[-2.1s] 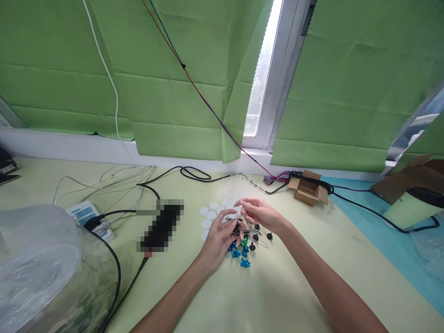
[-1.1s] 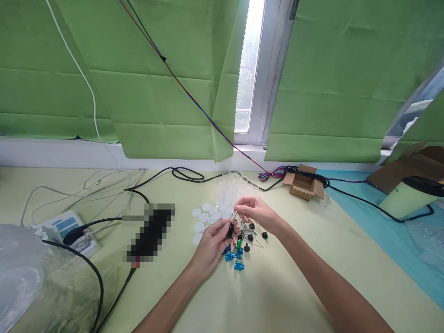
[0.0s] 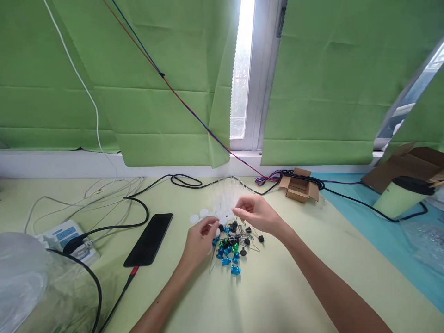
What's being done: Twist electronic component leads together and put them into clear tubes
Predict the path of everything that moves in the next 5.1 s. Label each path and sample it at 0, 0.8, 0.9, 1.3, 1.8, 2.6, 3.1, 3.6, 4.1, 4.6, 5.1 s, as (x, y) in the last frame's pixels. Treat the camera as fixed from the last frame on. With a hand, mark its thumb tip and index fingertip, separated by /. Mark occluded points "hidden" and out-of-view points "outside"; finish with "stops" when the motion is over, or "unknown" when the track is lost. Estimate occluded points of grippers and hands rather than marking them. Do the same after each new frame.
black components with twisted leads: (234, 226) (231, 227) (231, 228) (231, 227) (233, 220) (235, 211) (228, 215) (222, 222) (221, 222) stops
clear plastic tube: hidden (211, 200) (211, 200) (198, 201) (209, 224) (221, 224) stops
left hand: (220, 224)/(220, 223) (216, 205)/(214, 193) (216, 205)/(214, 195) (208, 199)/(203, 195) (213, 222)/(212, 213) (220, 231)/(222, 221) stops
right hand: (232, 210)/(239, 218) (229, 216)/(234, 222) (229, 217)/(234, 223) (229, 217)/(234, 222) (235, 201)/(241, 210) (245, 188)/(250, 198) (238, 197)/(245, 204) (234, 206)/(241, 211) (232, 209)/(241, 213) (231, 211)/(240, 215) (235, 204)/(239, 210)

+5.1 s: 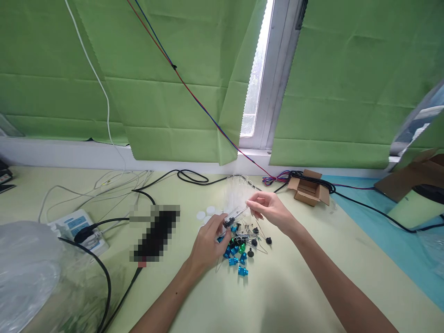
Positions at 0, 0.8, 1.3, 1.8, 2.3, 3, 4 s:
black components with twisted leads: (229, 222) (228, 225) (227, 226) (226, 228) (225, 228) stops
right hand: (246, 203)/(250, 209) (249, 208)/(240, 215) (248, 210)/(240, 218) (246, 212)/(243, 220) (247, 215)/(245, 223) (246, 220)/(251, 229) (243, 222)/(253, 228)

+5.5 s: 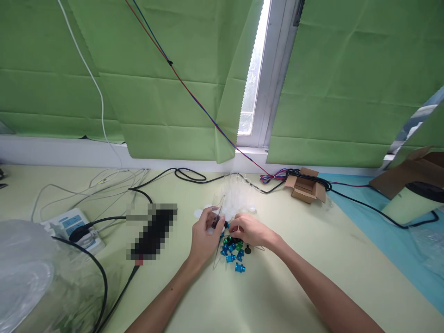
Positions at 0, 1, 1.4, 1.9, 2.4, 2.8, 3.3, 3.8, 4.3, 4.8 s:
black components with twisted leads: (215, 221) (216, 223) (215, 221) (219, 226) (224, 229) (224, 230) (223, 230) (223, 230) (223, 230) (221, 226)
clear plastic tube: (216, 218) (218, 220) (217, 217) (222, 221) (226, 226) (226, 227) (226, 228) (226, 227) (226, 227) (224, 221)
left hand: (223, 218)/(219, 211) (224, 219)/(221, 213) (223, 218)/(220, 212) (228, 222)/(225, 216) (232, 229)/(230, 220) (232, 229)/(230, 219) (232, 229)/(231, 219) (232, 228)/(231, 219) (232, 229)/(231, 220) (230, 224)/(228, 217)
right hand: (233, 234)/(231, 237) (233, 233)/(233, 238) (231, 222)/(233, 227) (249, 200)/(247, 202) (249, 204)/(246, 206) (250, 205)/(248, 212) (243, 206)/(247, 212) (245, 207)/(246, 214) (240, 207)/(245, 213) (242, 200)/(245, 207)

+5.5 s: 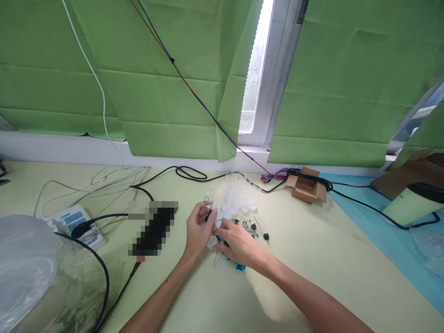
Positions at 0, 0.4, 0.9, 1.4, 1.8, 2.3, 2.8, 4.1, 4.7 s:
black components with twisted leads: (207, 216) (209, 217) (211, 217) (208, 217) (216, 222) (219, 224) (221, 226) (223, 230) (223, 232)
clear plastic tube: (208, 210) (210, 212) (211, 211) (210, 211) (221, 216) (224, 218) (226, 219) (228, 224) (228, 225)
white tube cap: (212, 241) (214, 241) (214, 242) (226, 214) (239, 196) (235, 200) (237, 201) (242, 207) (242, 208)
left hand: (217, 209)/(213, 207) (219, 212)/(215, 208) (220, 213)/(216, 209) (218, 211)/(215, 209) (227, 219)/(225, 212) (229, 222)/(228, 213) (230, 224)/(230, 214) (234, 228)/(234, 209) (234, 229)/(234, 209)
right hand: (214, 248)/(213, 239) (211, 250)/(213, 237) (212, 249)/(213, 239) (227, 215)/(229, 215) (242, 194)/(241, 202) (240, 199)/(240, 203) (242, 204)/(235, 198) (237, 208)/(242, 211) (238, 208)/(242, 212)

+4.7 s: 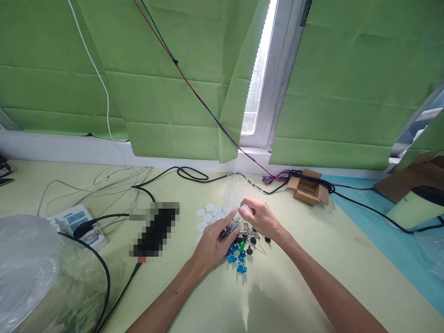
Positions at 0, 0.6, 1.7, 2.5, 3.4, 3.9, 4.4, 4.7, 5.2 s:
black components with twisted leads: (224, 233) (224, 235) (226, 236) (226, 236) (226, 236) (223, 231) (224, 231) (227, 230) (272, 209)
clear plastic tube: (230, 227) (230, 228) (231, 229) (232, 228) (232, 229) (229, 221) (229, 221) (231, 220) (274, 205)
white tube cap: (244, 209) (245, 210) (246, 213) (246, 213) (246, 213) (240, 206) (238, 206) (239, 205) (280, 191)
left hand: (236, 230)/(236, 210) (237, 232)/(237, 211) (240, 231)/(241, 219) (240, 231)/(241, 219) (240, 232)/(241, 220) (237, 224)/(238, 220) (236, 225)/(235, 225) (237, 227)/(237, 227) (237, 232)/(241, 233)
right hand: (239, 209)/(244, 213) (240, 210)/(246, 216) (239, 211)/(245, 217) (240, 210)/(245, 217) (241, 211)/(247, 218) (235, 212)/(234, 202) (234, 210)/(230, 202) (235, 212)/(231, 200) (274, 193)/(277, 188)

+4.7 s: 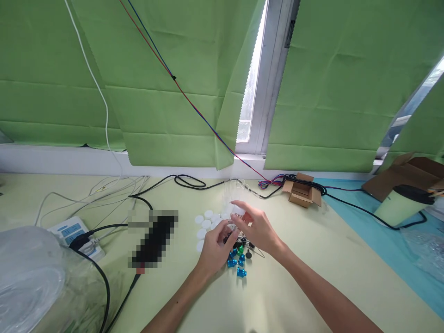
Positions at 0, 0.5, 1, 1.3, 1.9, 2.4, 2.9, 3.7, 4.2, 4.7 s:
black components with twisted leads: (226, 235) (269, 212) (262, 207) stops
clear plastic tube: (230, 225) (270, 209) (263, 203) stops
white tube cap: (237, 209) (275, 194) (265, 190) stops
left hand: (236, 231)/(236, 231) (236, 236)/(240, 237) (236, 237)/(239, 244) (237, 238)/(240, 243) (236, 236)/(239, 242) (226, 227)/(229, 229) (229, 232)/(235, 228) (231, 234)/(234, 239) (232, 234)/(235, 240) (231, 230)/(233, 231)
right hand: (234, 216)/(230, 205) (269, 197)/(272, 192) (261, 195)/(262, 189) (261, 197)/(262, 189) (269, 206)/(273, 200) (254, 227)/(252, 230) (252, 230)/(249, 235) stops

